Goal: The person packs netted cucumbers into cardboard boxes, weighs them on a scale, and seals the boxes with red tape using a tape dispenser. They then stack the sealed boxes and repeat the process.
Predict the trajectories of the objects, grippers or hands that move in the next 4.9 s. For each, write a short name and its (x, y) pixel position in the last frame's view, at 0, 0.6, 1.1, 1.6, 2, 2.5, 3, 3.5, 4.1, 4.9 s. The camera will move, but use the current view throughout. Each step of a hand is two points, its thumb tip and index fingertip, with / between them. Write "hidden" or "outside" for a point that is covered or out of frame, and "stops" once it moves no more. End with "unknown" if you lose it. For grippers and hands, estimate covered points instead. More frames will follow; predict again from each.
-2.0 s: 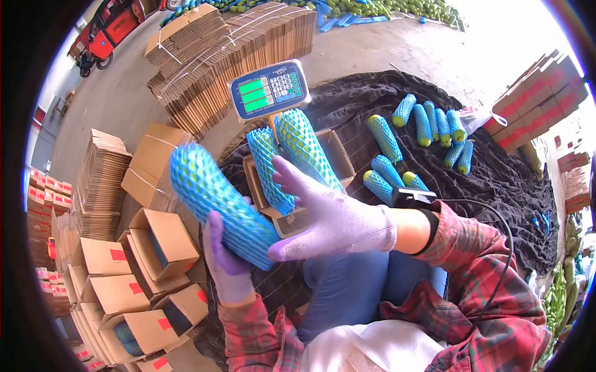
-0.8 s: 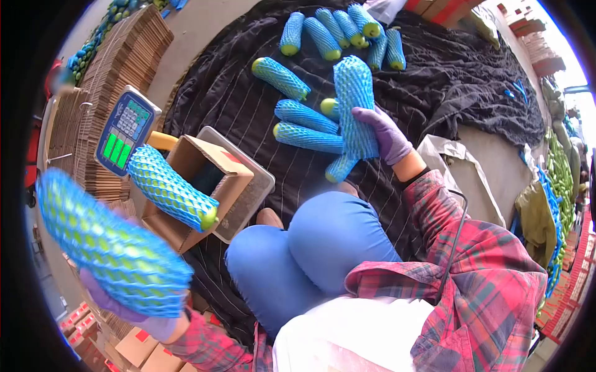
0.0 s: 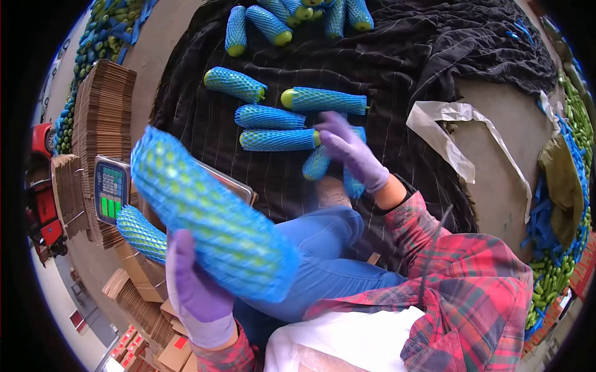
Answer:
cucumber in blue foam net: (214, 219) (391, 163) (382, 160) (371, 157) stops
cucumber in blue foam net: (143, 235) (143, 235) (143, 235) (143, 235) (143, 235) (143, 235) (143, 235) (143, 235) (149, 239) (207, 222)
cucumber in blue foam net: (324, 100) (324, 100) (316, 92) (101, 210) (150, 300) (157, 257) (158, 256) (158, 256) (159, 302) (161, 294)
left hand: (167, 237)/(187, 198) (118, 286)/(115, 271) (145, 295)/(143, 281) (123, 306)/(119, 280) (128, 308)/(133, 289) (131, 270)/(132, 258) (191, 318)/(193, 307) (145, 293)/(146, 282) (153, 317)/(150, 300) (153, 314)/(154, 293)
right hand: (325, 132)/(321, 115) (384, 159)/(408, 147) (324, 103)/(325, 84) (75, 225)/(100, 211) (140, 264)/(140, 248) (158, 232)/(171, 192) (172, 229)/(183, 201) (138, 279)/(133, 234) (147, 262)/(126, 248) (200, 231)/(181, 219)

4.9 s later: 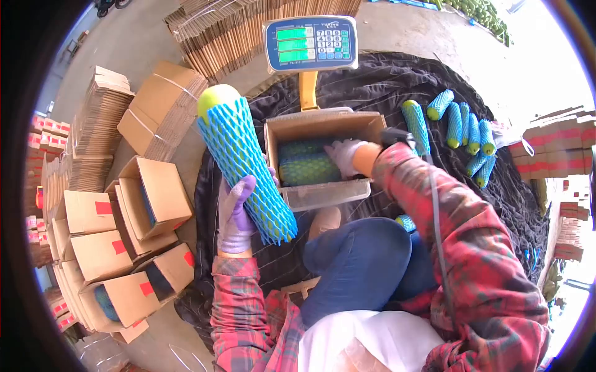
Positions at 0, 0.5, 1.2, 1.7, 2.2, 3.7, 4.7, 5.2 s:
cucumber in blue foam net: (312, 168) (298, 166) stops
cucumber in blue foam net: (247, 165) (352, 138) (331, 134) (331, 133) (338, 139) (324, 135) (306, 95) (290, 139)
left hand: (249, 176)/(255, 155) (309, 169)/(318, 97) (271, 168)/(261, 141) (295, 160)/(286, 122) (325, 150)/(318, 125) (357, 164)/(339, 152) (345, 55)/(301, 37) (293, 77)/(310, 69)
right hand: (342, 175)/(327, 145) (407, 144)/(386, 110) (380, 123)/(370, 118) (392, 110)/(373, 119) (367, 161)/(375, 119) (368, 139)/(364, 117) (485, 98)/(500, 78) (413, 198)/(418, 184)

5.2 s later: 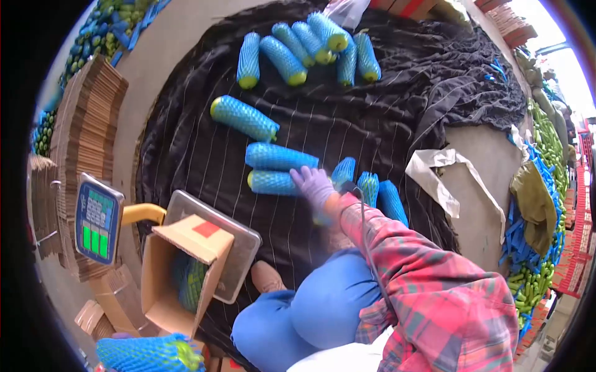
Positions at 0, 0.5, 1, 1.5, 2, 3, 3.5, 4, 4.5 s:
cucumber in blue foam net: (149, 354) outside outside outside outside (319, 162) (346, 156) (356, 157) (356, 157)
cucumber in blue foam net: (281, 183) (151, 260) (155, 314) (156, 335) (164, 333) (414, 162) (388, 157) (205, 228) (157, 289)
left hand: (117, 370)/(108, 340) outside outside outside outside (291, 123)/(276, 126) (331, 142)/(336, 153) (213, 328)/(170, 284) (215, 321)/(190, 315)
right hand: (306, 186)/(296, 170) (215, 294)/(172, 237) (192, 332)/(143, 297) (190, 337)/(134, 307) (185, 345)/(156, 311) (417, 177)/(404, 162) (400, 170)/(386, 163) (296, 287)/(217, 174) (162, 283)/(147, 276)

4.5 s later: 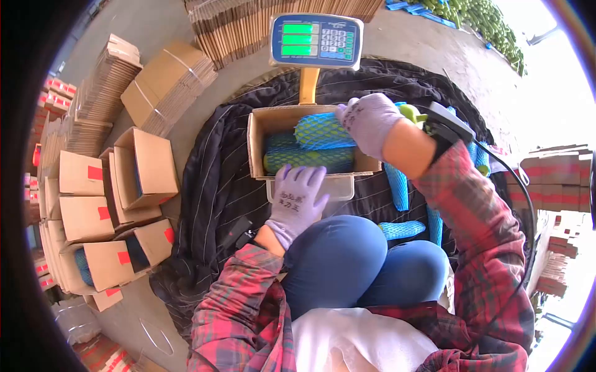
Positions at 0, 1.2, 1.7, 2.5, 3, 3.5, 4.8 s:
cucumber in blue foam net: (349, 129) (300, 145) (278, 141) (271, 136) hidden hidden (142, 288)
open cardboard box: (312, 142) (312, 142) (312, 142) (311, 139) (311, 144) (318, 141) (201, 221)
left hand: (325, 196)/(324, 168) (265, 164)/(244, 140) (256, 158)/(246, 144) (254, 155)/(254, 137) (252, 134)/(254, 129) (264, 130)/(259, 132) (164, 262)/(168, 258)
right hand: (363, 135)/(347, 115) (278, 93)/(290, 95) (288, 158)/(272, 125) (285, 148)/(285, 136) (277, 145)/(273, 141) (271, 145)/(277, 140) (216, 208)/(220, 203)

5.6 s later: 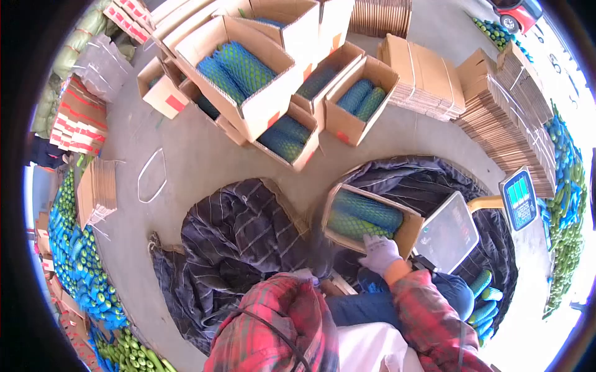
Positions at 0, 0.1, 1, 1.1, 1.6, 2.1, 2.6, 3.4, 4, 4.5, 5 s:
open cardboard box: (371, 221) (370, 225) (328, 215) (302, 210) (274, 198) (242, 172) (231, 179) hidden hidden hidden hidden
left hand: (313, 280)/(309, 273) (321, 289)/(316, 285) (257, 236)/(263, 238) (255, 244)/(255, 231) (228, 213)/(227, 203) (246, 194)/(252, 197) (230, 201)/(238, 201) (325, 214)/(327, 213) (424, 249)/(416, 249) (452, 299)/(444, 296) (476, 283)/(473, 272)
right hand: (359, 255)/(368, 239) (363, 258)/(366, 249) (334, 261)/(328, 254) (315, 259)/(311, 254) (319, 256)/(317, 246) (372, 252)/(377, 234) (378, 250)/(384, 233) (494, 312)/(501, 303) (362, 368)/(359, 365) (299, 363)/(294, 359) outside

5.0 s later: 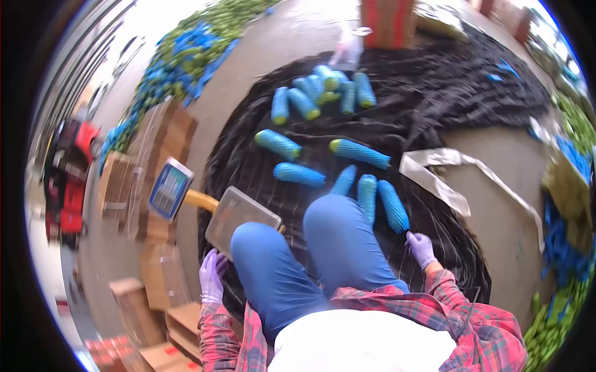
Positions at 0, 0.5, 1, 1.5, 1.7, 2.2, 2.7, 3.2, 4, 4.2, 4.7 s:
left hand: (211, 255)/(214, 250) (232, 254)/(220, 238) (242, 227)/(243, 221) (203, 351)/(219, 349) outside unknown
right hand: (408, 232)/(406, 242) (303, 206)/(296, 185) (274, 194)/(274, 193) (258, 168)/(273, 165) (196, 176)/(209, 168) (125, 344)/(132, 333) outside outside unknown

